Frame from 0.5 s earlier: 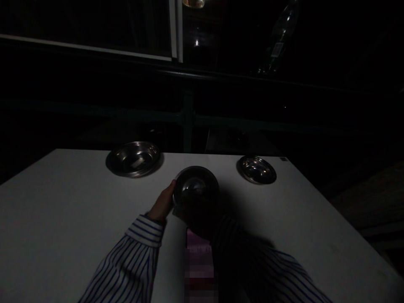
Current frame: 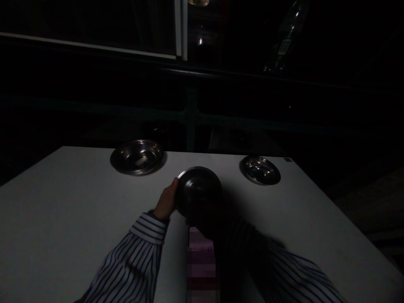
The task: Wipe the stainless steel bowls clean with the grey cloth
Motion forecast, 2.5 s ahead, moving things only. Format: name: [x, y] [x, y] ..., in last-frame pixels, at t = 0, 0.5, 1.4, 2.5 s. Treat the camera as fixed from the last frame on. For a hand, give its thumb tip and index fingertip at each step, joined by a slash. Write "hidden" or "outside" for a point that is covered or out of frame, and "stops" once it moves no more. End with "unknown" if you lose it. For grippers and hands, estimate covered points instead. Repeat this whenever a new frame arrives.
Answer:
grey cloth: [196, 206] [203, 205] [191, 211] [187, 211]

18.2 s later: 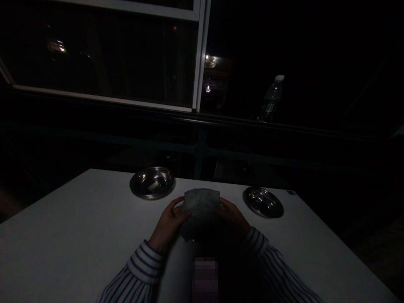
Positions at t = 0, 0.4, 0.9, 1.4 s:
left hand: [192, 210]/[186, 198] [193, 214]/[195, 206] [188, 205]/[188, 207] [197, 207]/[198, 204]
right hand: [212, 209]/[207, 201] [214, 209]/[205, 208] [204, 220]/[202, 205] [206, 211]/[202, 198]

